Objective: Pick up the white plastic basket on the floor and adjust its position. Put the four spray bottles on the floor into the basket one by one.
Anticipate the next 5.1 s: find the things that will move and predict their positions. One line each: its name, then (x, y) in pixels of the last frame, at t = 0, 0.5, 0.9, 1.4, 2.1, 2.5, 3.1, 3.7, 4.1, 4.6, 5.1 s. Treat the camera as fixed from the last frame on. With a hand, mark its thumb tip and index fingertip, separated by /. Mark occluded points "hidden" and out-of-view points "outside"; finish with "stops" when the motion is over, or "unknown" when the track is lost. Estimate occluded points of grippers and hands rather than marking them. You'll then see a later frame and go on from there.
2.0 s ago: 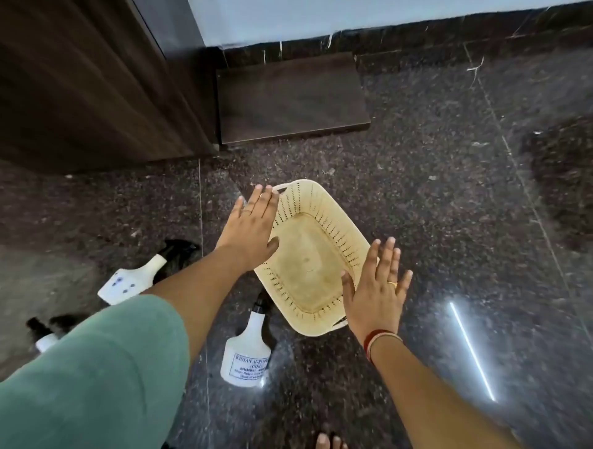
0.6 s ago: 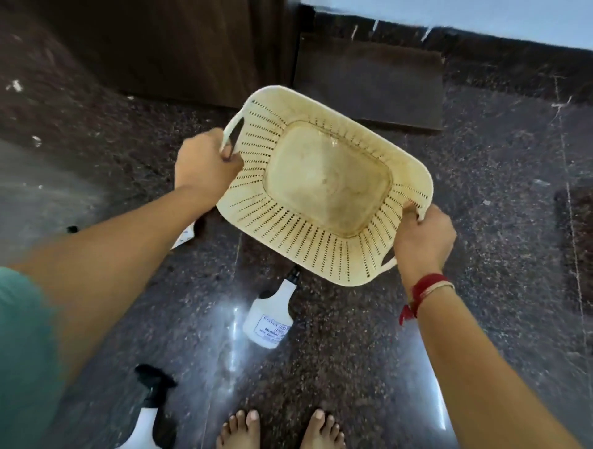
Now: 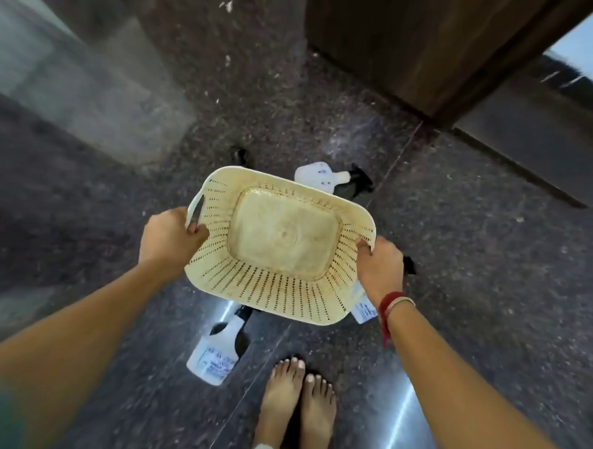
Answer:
cream plastic basket: (283, 241) (304, 251) (314, 253) (323, 262) stops
white spray bottle with black trigger: (365, 306) (365, 306) (365, 306) (365, 306) (365, 306) (388, 322) (386, 264) (354, 270) (347, 271) (361, 275) (332, 278)
left hand: (198, 227)/(185, 236) (229, 243)/(228, 250) (244, 246)/(242, 254) (254, 256)/(253, 264) (265, 254)/(250, 231) (259, 255)/(255, 228) (259, 258)/(255, 244) (359, 268)/(341, 253) (351, 262)/(342, 249) (366, 269)/(369, 256) (288, 282)/(278, 254)
right hand: (361, 235)/(364, 244) (376, 243)/(384, 251) (381, 245)/(389, 253) (387, 251)/(392, 260) (412, 283)/(419, 306) (396, 292)/(401, 294) (387, 246)/(407, 228) (339, 268)/(355, 265) (347, 280)/(360, 253) (358, 267)/(366, 274) (305, 278)/(327, 252)

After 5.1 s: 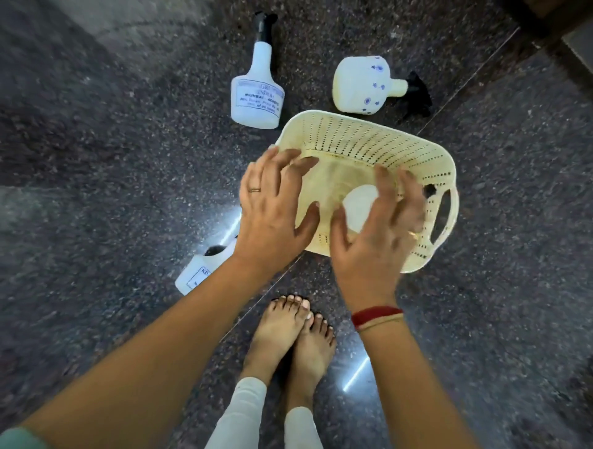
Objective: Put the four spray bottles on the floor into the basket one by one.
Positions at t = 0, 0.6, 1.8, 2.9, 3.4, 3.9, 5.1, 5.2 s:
white spray bottle with black trigger: (364, 207) (364, 207) (364, 207) (369, 211) (360, 224) stops
white spray bottle with blue text: (200, 272) (221, 270) (329, 189) (325, 197) (318, 210) (316, 209) (307, 207) (307, 207)
left hand: (315, 203)/(307, 162) (244, 287)/(216, 245) (324, 214)/(338, 168) (328, 187)/(323, 176) (321, 211)/(316, 198) (318, 208)/(310, 199) (348, 82)/(337, 44) (351, 83)/(334, 52)
right hand: (341, 199)/(380, 168) (267, 228)/(275, 179) (361, 165)/(368, 170) (388, 191)/(412, 202) (381, 214)/(384, 225) (369, 213)/(378, 221) (340, 87)/(372, 59) (344, 85)/(376, 55)

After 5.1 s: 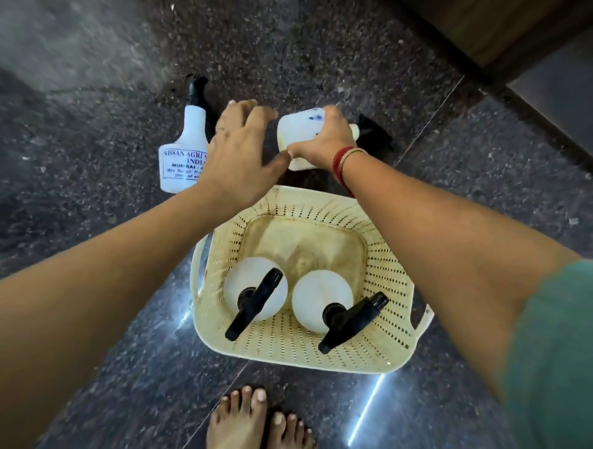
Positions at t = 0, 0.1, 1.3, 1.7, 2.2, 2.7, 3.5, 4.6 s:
white spray bottle with blue text: (255, 289) (255, 289) (255, 289) (255, 289) (270, 285) (268, 292) (253, 296) (253, 296)
white spray bottle with blue flowers: (309, 137) (309, 134) (427, 217) (378, 219) (354, 250) stops
white spray bottle with blue text: (186, 161) (186, 161) (186, 161) (186, 161) (186, 161) (186, 161) (195, 162) (313, 227)
left hand: (287, 146)/(270, 106) (291, 147)/(268, 114) (378, 128)/(374, 148) (280, 233)/(277, 247) (300, 291)/(287, 262) (268, 291)/(260, 273) (214, 156)/(147, 128) (330, 302)/(315, 148)
right hand: (285, 147)/(317, 115) (288, 145)/(320, 111) (580, 193)/(568, 128) (447, 226)/(409, 189) (392, 257)/(360, 248) (399, 250)/(371, 241) (274, 196)/(274, 150) (534, 67)/(490, 102)

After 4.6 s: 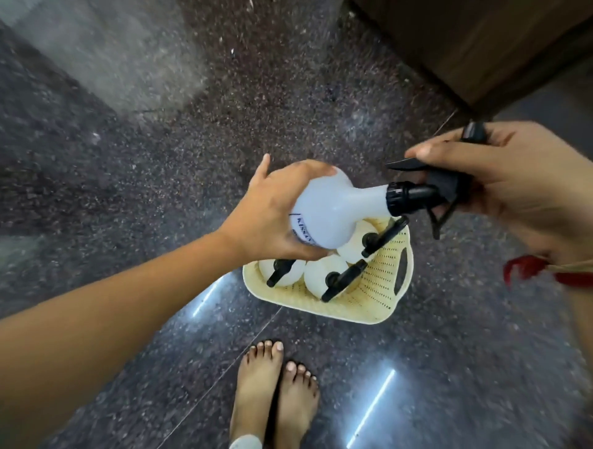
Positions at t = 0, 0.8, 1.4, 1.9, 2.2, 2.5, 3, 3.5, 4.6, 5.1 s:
white spray bottle with blue text: (328, 207) (314, 228) stops
left hand: (334, 247)/(331, 168) (289, 268)/(276, 255) (291, 265)/(271, 261) (297, 259)/(278, 256) (304, 264)/(278, 257) (307, 256)/(270, 227) (283, 261)/(272, 254) (333, 236)/(288, 215) (269, 192)/(232, 160) (260, 232)/(265, 223)
right hand: (413, 148)/(407, 156) (334, 219)/(337, 225) (319, 203)/(332, 200) (333, 220)/(316, 213) (339, 235)/(325, 199) (386, 230)/(402, 237) (333, 276)/(342, 281) (369, 247)/(388, 261) (427, 245)/(481, 243) (380, 266)/(382, 261)

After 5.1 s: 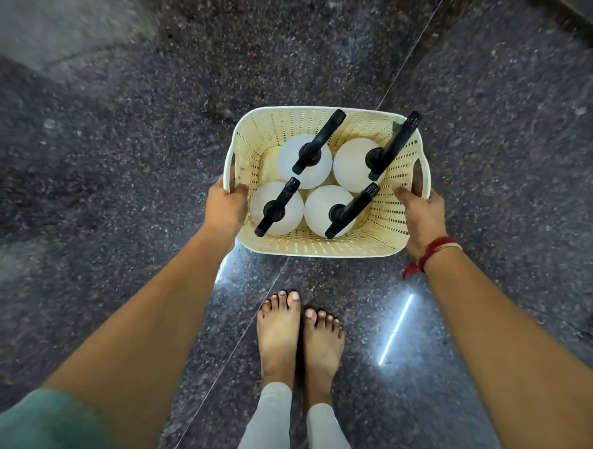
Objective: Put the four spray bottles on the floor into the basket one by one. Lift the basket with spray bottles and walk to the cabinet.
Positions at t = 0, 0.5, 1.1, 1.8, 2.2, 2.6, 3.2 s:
cream plastic basket: (322, 181) (324, 182) (494, 148) hidden hidden hidden hidden
white spray bottle with black trigger: (331, 211) (332, 212) (551, 194) hidden hidden hidden hidden
white spray bottle with blue text: (276, 208) (278, 210) (378, 182) hidden hidden hidden hidden
white spray bottle with blue flowers: (361, 164) (361, 164) (538, 108) hidden hidden hidden hidden
white spray bottle with blue text: (305, 160) (306, 161) (447, 69) hidden hidden hidden hidden
left hand: (243, 179)/(247, 168) (242, 186)/(246, 178) (271, 117)/(280, 128) unknown
right hand: (391, 190)/(392, 184) (397, 211)/(392, 196) outside unknown

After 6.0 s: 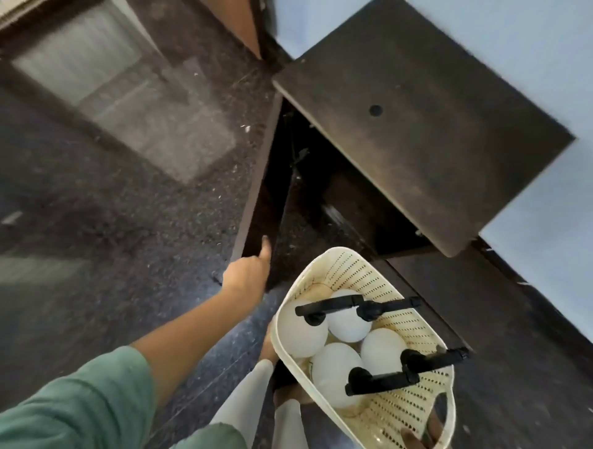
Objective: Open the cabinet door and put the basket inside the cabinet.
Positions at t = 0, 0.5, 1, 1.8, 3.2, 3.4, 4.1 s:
cream plastic basket: hidden (303, 313) (300, 278) (315, 218) (372, 172) (374, 171) (348, 170)
white spray bottle with black trigger: hidden (292, 332) (289, 296) (305, 230) (361, 184) (364, 183) (340, 180)
white spray bottle with blue text: hidden (251, 301) (256, 267) (290, 208) (345, 165) (348, 163) (328, 164)
white spray bottle with blue flowers: hidden (328, 303) (323, 272) (323, 221) (381, 185) (384, 184) (361, 180)
white spray bottle with blue text: hidden (293, 282) (293, 253) (308, 204) (364, 162) (367, 161) (344, 161)
dark wooden cabinet door: hidden (237, 188) (222, 168) (251, 147) stops

